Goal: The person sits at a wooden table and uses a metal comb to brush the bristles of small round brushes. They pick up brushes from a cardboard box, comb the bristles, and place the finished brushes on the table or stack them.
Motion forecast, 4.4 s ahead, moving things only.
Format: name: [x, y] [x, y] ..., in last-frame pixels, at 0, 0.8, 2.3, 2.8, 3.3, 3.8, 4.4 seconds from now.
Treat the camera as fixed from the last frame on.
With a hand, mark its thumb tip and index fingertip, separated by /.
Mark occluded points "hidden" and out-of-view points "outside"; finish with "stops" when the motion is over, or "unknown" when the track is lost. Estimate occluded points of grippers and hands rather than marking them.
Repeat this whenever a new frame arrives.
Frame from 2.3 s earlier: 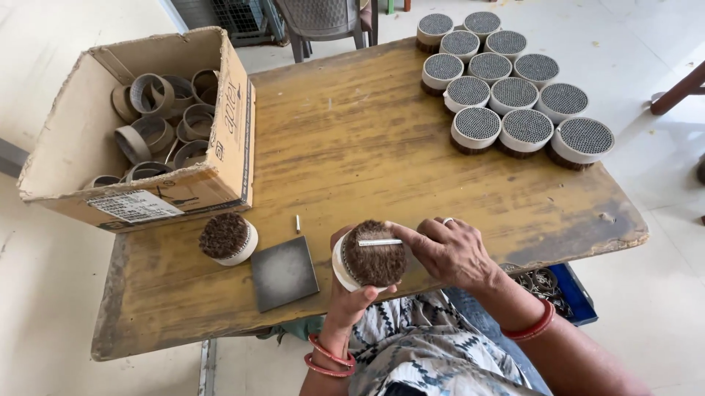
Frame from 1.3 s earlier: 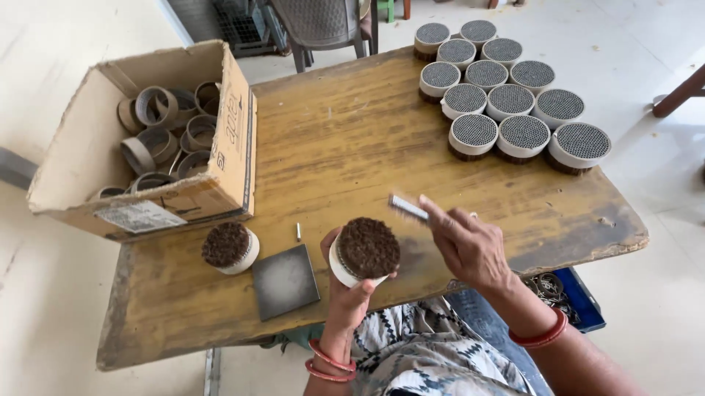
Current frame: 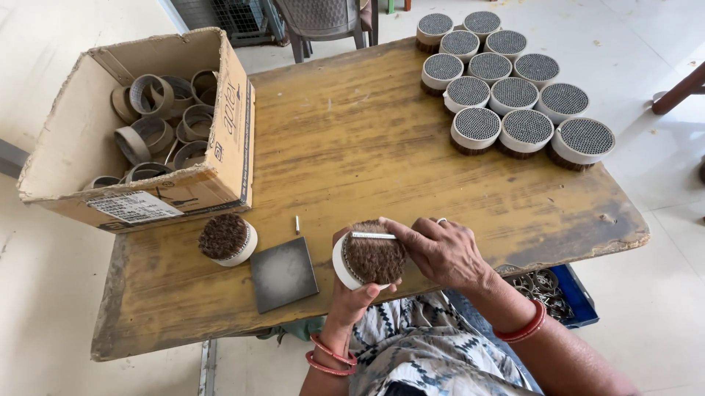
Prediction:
metal comb: [378, 235] [422, 195] [424, 201] [424, 200] [422, 213] [428, 215] [421, 193]
round white holder of brown bristles: [369, 256] [271, 272] [276, 272] [213, 225] [206, 225] stops
round white holder of brown bristles: [475, 130] [475, 130] [475, 130] [475, 130] [475, 130] [462, 148] [349, 214]
left hand: [379, 289]/[368, 230] [298, 283]/[240, 254] [305, 282]/[244, 252] [241, 228]/[184, 218] [439, 173]/[432, 124] [454, 173]/[487, 134] [366, 238]/[337, 195]
right hand: [405, 247]/[386, 218] [445, 212]/[434, 193] [446, 216]/[437, 198] [445, 214]/[437, 196] [443, 223]/[434, 200] [446, 228]/[434, 201] [442, 214]/[436, 180]

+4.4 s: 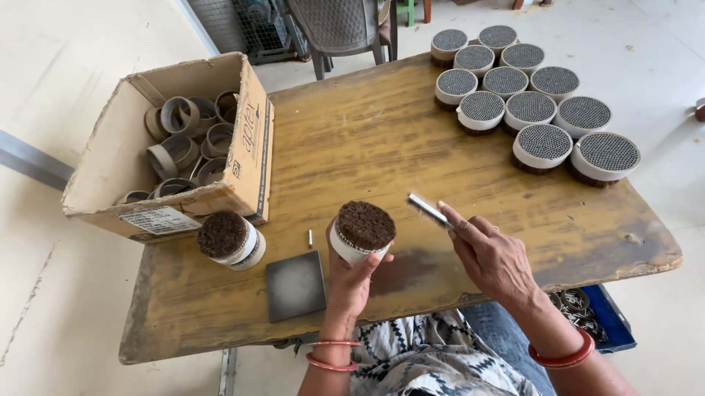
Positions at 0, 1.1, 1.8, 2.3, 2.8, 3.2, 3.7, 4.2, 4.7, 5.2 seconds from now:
metal comb: [433, 212] [404, 211] [385, 268] [407, 250] [387, 260] [405, 272] [444, 211] [417, 230] [406, 275] [395, 252]
round white holder of brown bristles: [361, 232] [360, 257] [364, 257] [362, 253] [363, 254] [365, 255] [377, 277] [375, 254] [380, 251] [379, 258]
left hand: [376, 256]/[350, 213] [366, 284]/[341, 232] [376, 283]/[356, 230] [375, 281]/[351, 234] [369, 285]/[366, 241] [378, 287]/[354, 231] [379, 308]/[364, 239] [380, 279]/[359, 232] [388, 283]/[361, 229] [391, 290]/[374, 235]
right hand: [454, 234]/[448, 200] [426, 232]/[419, 200] [418, 274]/[392, 249] [433, 262]/[417, 229] [418, 274]/[398, 246] [436, 271]/[418, 246] [455, 237]/[452, 205] [440, 256]/[428, 223] [438, 279]/[417, 251] [425, 256]/[407, 229]

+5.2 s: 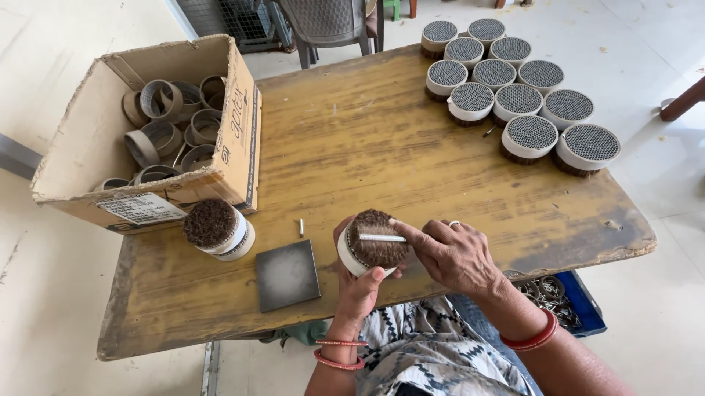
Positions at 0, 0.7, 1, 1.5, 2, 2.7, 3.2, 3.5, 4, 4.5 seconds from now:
metal comb: [387, 238] [382, 254] [414, 214] [416, 202] [414, 222] [430, 211] [440, 209] [444, 201] [435, 206] [435, 206]
small bristle tuft in metal ferrule: hidden hidden [404, 218] [391, 202] [390, 226] [389, 233] [339, 218] [337, 216] [333, 211] [333, 211]
left hand: [385, 274]/[366, 221] [373, 275]/[357, 223] [382, 285]/[357, 221] [387, 263]/[355, 218] [386, 235]/[388, 229] [390, 245]/[392, 245] [342, 221]/[344, 215] [385, 237]/[349, 196] [326, 217]/[378, 209] [333, 219]/[382, 213]
right hand: [417, 242]/[400, 214] [413, 259]/[391, 232] [430, 238]/[424, 211] [434, 228]/[429, 202] [439, 243]/[428, 216] [448, 233]/[442, 207] [463, 231]/[455, 206] [467, 221]/[457, 197] [462, 227]/[451, 202] [460, 226]/[450, 203]

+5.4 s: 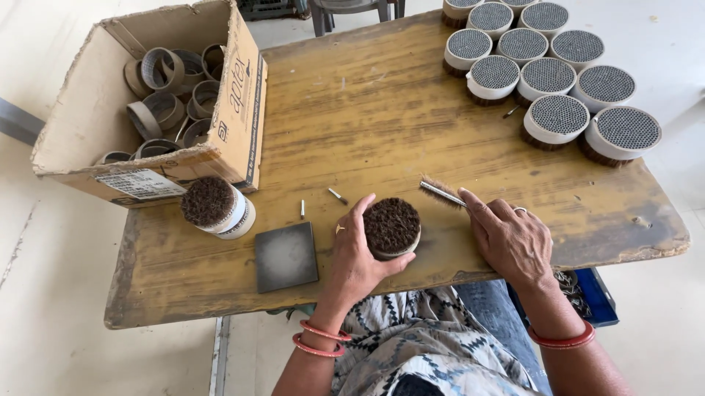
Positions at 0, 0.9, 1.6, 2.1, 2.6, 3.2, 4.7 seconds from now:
metal comb: [445, 194] [416, 230] [429, 185] [390, 243] [468, 161] [421, 176] [401, 244]
round white holder of brown bristles: [391, 229] [377, 217] [371, 227] [369, 230] [383, 249] [383, 254] [374, 240]
left hand: [412, 255]/[370, 193] [390, 239]/[362, 194] [389, 266]/[366, 206] [386, 258]/[363, 201] [387, 281]/[369, 207] [388, 294]/[380, 217] [389, 270]/[363, 209]
right hand: [471, 215]/[463, 192] [443, 245]/[430, 215] [449, 211]/[443, 180] [422, 251]/[403, 223] [471, 196]/[473, 165] [445, 208]/[446, 204] [430, 252]/[410, 224]

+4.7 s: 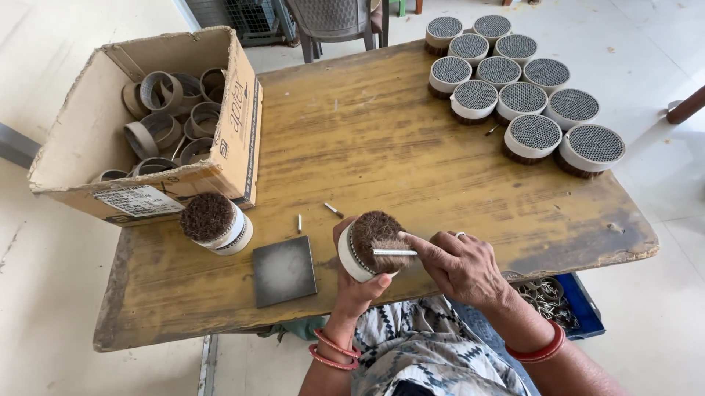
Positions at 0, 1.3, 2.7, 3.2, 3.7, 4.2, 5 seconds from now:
metal comb: [398, 252] [390, 227] [429, 217] [389, 266] [446, 180] [390, 264] [393, 270]
round white holder of brown bristles: [373, 246] [375, 253] [361, 245] [366, 244] [387, 279] [369, 251] [368, 251]
left hand: [389, 274]/[360, 219] [381, 286]/[363, 226] [377, 278]/[370, 233] [374, 276]/[355, 219] [391, 305]/[367, 236] [384, 281]/[356, 223] [385, 283]/[355, 223]
right hand: [425, 259]/[406, 232] [416, 247]/[402, 219] [441, 242]/[439, 213] [423, 274]/[399, 246] [454, 211]/[452, 183] [423, 268]/[401, 241] [423, 271]/[401, 246]

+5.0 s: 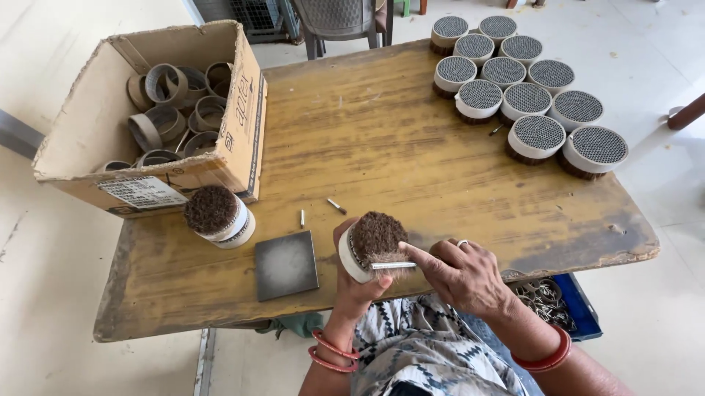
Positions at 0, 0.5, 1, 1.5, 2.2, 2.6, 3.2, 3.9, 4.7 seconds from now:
metal comb: [397, 265] [430, 198] [396, 269] [410, 278] [438, 237] [420, 252] [409, 256] [401, 278] [468, 157]
round white holder of brown bristles: [372, 246] [378, 252] [371, 251] [372, 248] [386, 252] [389, 250] [393, 254] [371, 247] [405, 298]
left hand: [389, 277]/[359, 218] [390, 301]/[369, 231] [384, 279]/[359, 222] [384, 288]/[353, 220] [394, 287]/[366, 222] [402, 290]/[370, 222] [411, 295]/[376, 225] [371, 281]/[358, 224] [400, 330]/[393, 249]
right hand: [426, 267]/[405, 242] [449, 218]/[445, 190] [423, 274]/[401, 247] [436, 275]/[419, 251] [449, 270]/[422, 244] [430, 276]/[420, 251] [428, 281]/[416, 257] [436, 278]/[412, 255] [479, 193]/[479, 164]

